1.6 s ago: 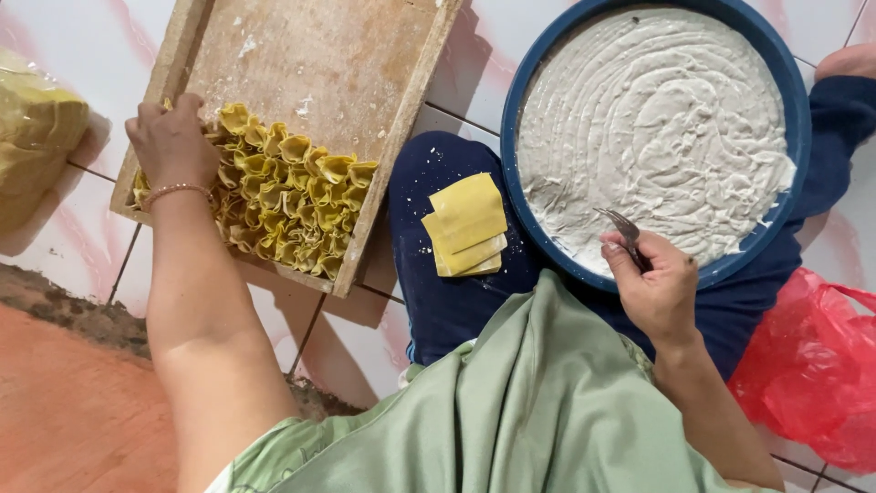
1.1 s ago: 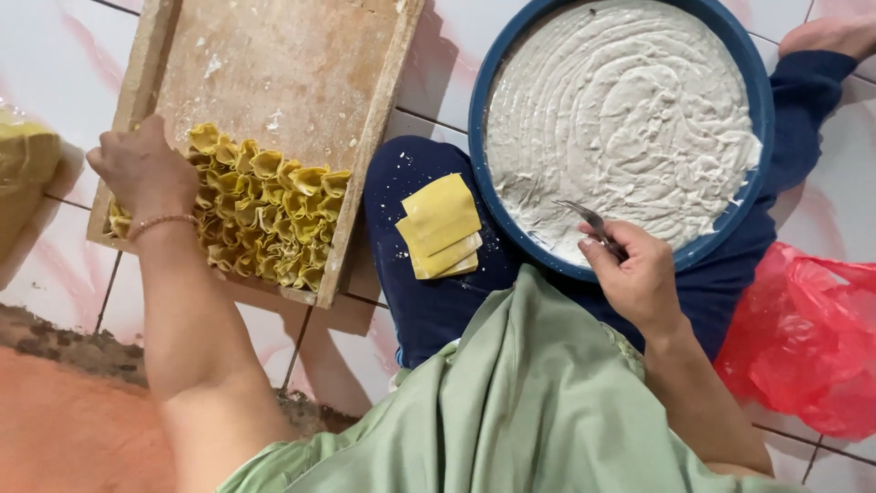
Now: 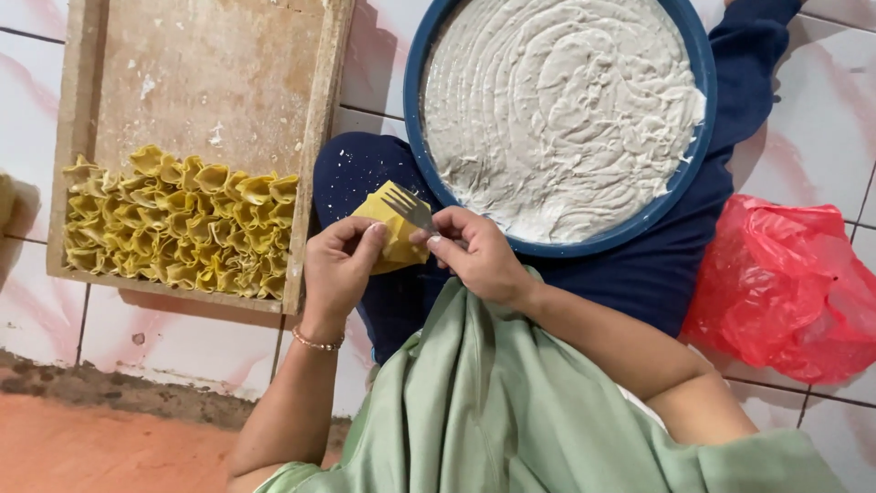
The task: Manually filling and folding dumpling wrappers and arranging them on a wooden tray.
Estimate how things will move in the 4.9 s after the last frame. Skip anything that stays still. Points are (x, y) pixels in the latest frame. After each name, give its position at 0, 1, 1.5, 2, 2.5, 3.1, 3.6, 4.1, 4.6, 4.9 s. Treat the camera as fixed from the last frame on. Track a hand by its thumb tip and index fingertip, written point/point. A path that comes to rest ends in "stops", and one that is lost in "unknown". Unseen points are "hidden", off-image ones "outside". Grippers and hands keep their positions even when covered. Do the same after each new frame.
metal fork: (422, 218) (594, 216) (577, 229) (567, 234) (558, 226) (550, 216) (535, 211) (546, 218) (581, 242) (574, 233)
yellow dumpling wrapper: (387, 223) (402, 191) (438, 199) (440, 201) (434, 200) (461, 191) (506, 199) (492, 188) (530, 215) (528, 228)
left hand: (382, 224)/(387, 230) (371, 190)/(384, 170) (404, 193)/(420, 178) (406, 192)/(425, 180) (400, 193)/(419, 180) (424, 179)/(446, 170) (477, 179)/(501, 172) (461, 168)/(488, 159) (500, 178)/(528, 185) (516, 201)/(543, 214)
right hand: (429, 238)/(420, 231) (612, 227)/(595, 223) (595, 237)/(590, 242) (588, 242)/(588, 244) (578, 233)/(575, 232) (573, 228)/(564, 220) (552, 224)/(553, 216) (565, 232)/(568, 224) (560, 224)/(558, 223) (554, 220)/(557, 221)

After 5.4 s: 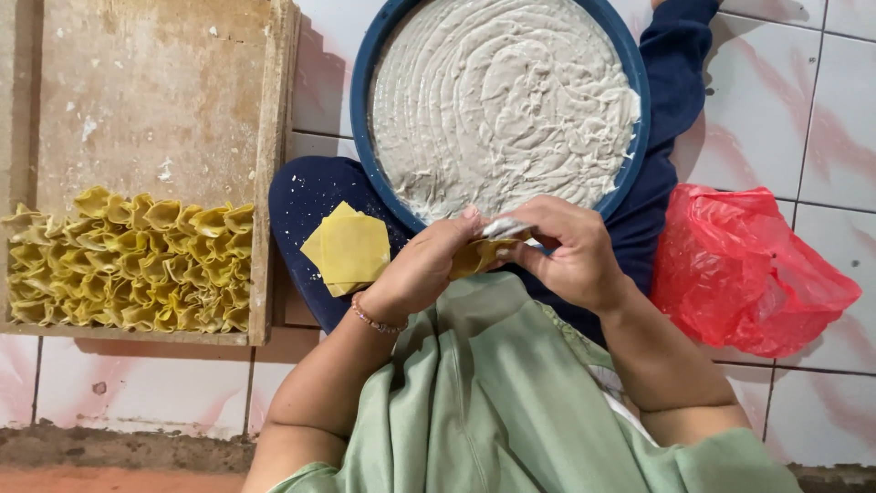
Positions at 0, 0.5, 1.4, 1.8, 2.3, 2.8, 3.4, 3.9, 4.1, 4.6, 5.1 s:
metal fork: (517, 227) (537, 224) (513, 253) (541, 215) (541, 216) (506, 225) (485, 240) (518, 203) (529, 204) (516, 206) (513, 211)
yellow dumpling wrapper: (483, 249) (479, 234) (477, 240) (482, 243) (494, 245) (493, 232) (482, 223) (340, 216) (198, 200) (48, 184) (79, 193)
left hand: (477, 211)/(507, 234) (474, 232)/(494, 212) (482, 235)/(486, 220) (464, 234)/(476, 223) (475, 245)/(483, 231) (478, 243)/(480, 215) (471, 247)/(473, 214) (365, 213)/(351, 208) (213, 190)/(208, 192) (49, 195)/(35, 200) (74, 201)/(66, 192)
right hand: (493, 237)/(493, 223) (501, 230)/(511, 228) (488, 236)/(485, 243) (517, 218)/(513, 215) (517, 230)/(518, 246) (478, 250)/(495, 231) (494, 234)/(490, 237) (494, 214)/(495, 209) (512, 220)/(513, 212) (504, 224)/(504, 216) (500, 227)/(501, 221)

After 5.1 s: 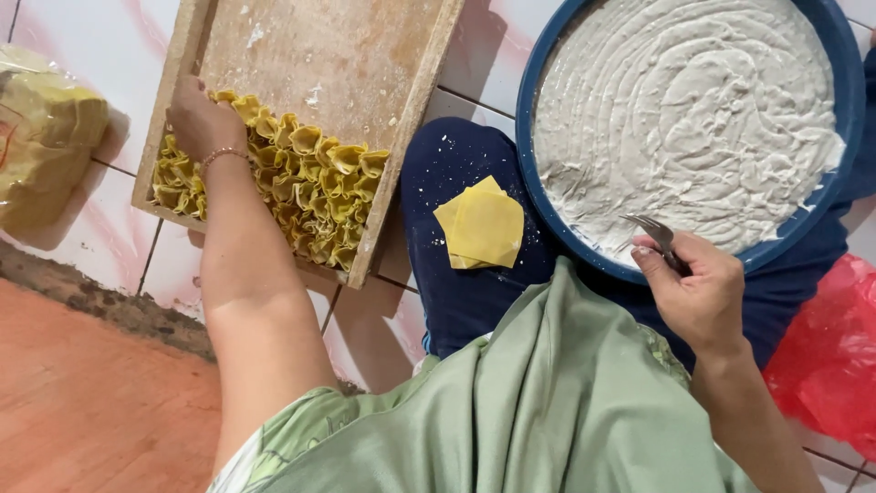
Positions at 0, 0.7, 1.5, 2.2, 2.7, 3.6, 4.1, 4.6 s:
metal fork: (662, 237) (646, 226) (636, 255) (645, 263) (634, 260) (615, 253) (586, 242) (627, 247)
yellow dumpling wrapper: (222, 100) (235, 108) (256, 121) stops
yellow dumpling wrapper: (486, 227) (486, 227) (488, 226) (486, 219) (498, 210) (509, 211) (503, 209) (493, 209)
left hand: (216, 107)/(212, 96) (282, 104)/(275, 86) (502, 265)/(501, 262) (448, 204)/(454, 205) (459, 199)/(478, 184) (482, 197)/(503, 169) (473, 195)/(497, 174) (458, 197)/(483, 185)
right hand: (640, 250)/(644, 243) (660, 251)/(656, 227) (655, 269)/(641, 260) (665, 272)/(655, 272) (655, 272)/(643, 269) (637, 262)/(626, 257) (605, 253)/(595, 251) (643, 262)/(637, 252)

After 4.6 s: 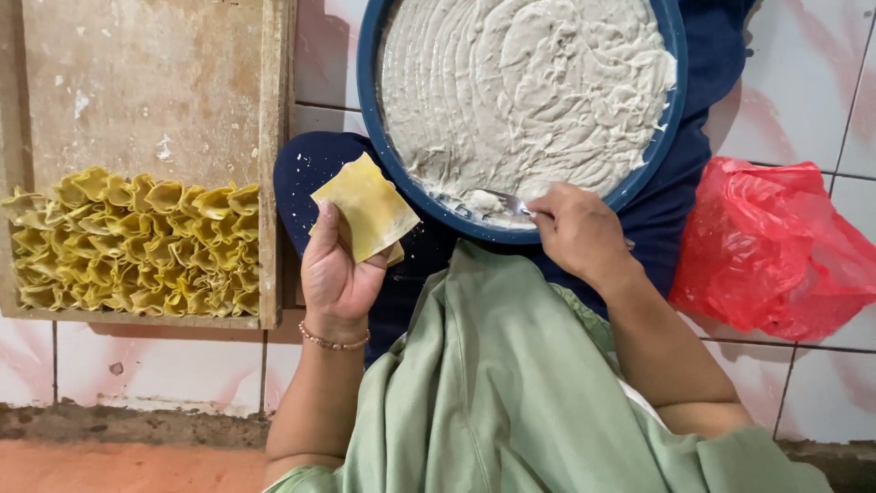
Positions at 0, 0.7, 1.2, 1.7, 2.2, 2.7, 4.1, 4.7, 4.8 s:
metal fork: (517, 205) (506, 196) (493, 210) (488, 191) (504, 210) (533, 205) (534, 224) (538, 183) (536, 183)
yellow dumpling wrapper: (367, 207) (412, 197) (458, 196) (431, 182) (450, 195) (427, 183) (498, 213) (407, 178) (405, 179)
left hand: (324, 206)/(347, 187) (370, 185)/(394, 155) (422, 179)/(450, 156) (390, 169)/(419, 151) (404, 168)/(444, 155) (375, 172)/(415, 156) (470, 189)/(509, 183) (373, 175)/(400, 163) (367, 178)/(391, 165)
right hand: (535, 215)/(528, 207) (531, 213)/(520, 202) (513, 216)/(509, 213) (536, 213)/(530, 206) (527, 218)/(523, 219) (554, 218)/(551, 217) (535, 211)/(532, 219) (553, 196)/(559, 195) (552, 195)/(557, 198)

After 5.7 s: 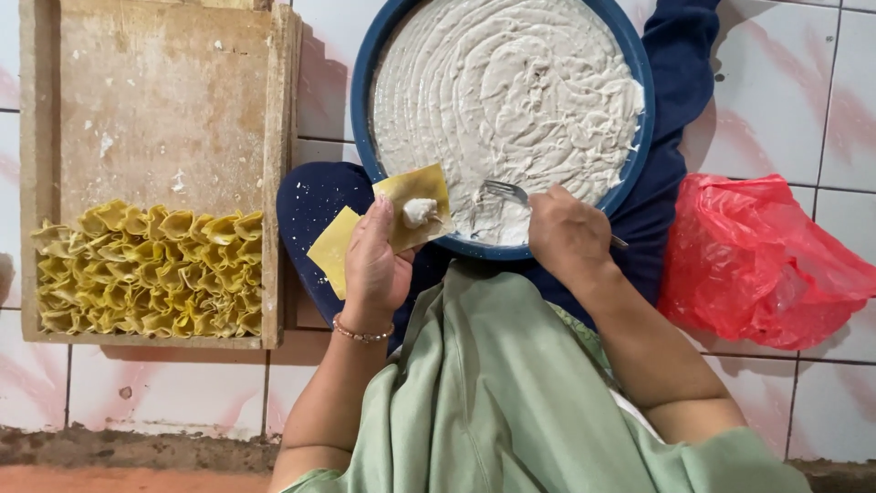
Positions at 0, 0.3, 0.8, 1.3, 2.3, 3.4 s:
metal fork: (519, 194) (513, 201) (513, 219) (525, 218) (524, 243) (549, 243)
yellow dumpling wrapper: (413, 207) (413, 207) (474, 238) (477, 252) (485, 241) (491, 239)
left hand: (378, 207)/(400, 197) (379, 204)/(402, 193) (450, 200)/(480, 213) (447, 204)/(475, 217) (471, 215)/(500, 240) (477, 239)/(503, 226)
right hand: (536, 208)/(538, 210) (536, 210)/(523, 204) (542, 215)/(526, 210) (547, 210)/(543, 213) (513, 226)/(507, 234) (514, 232)/(509, 229)

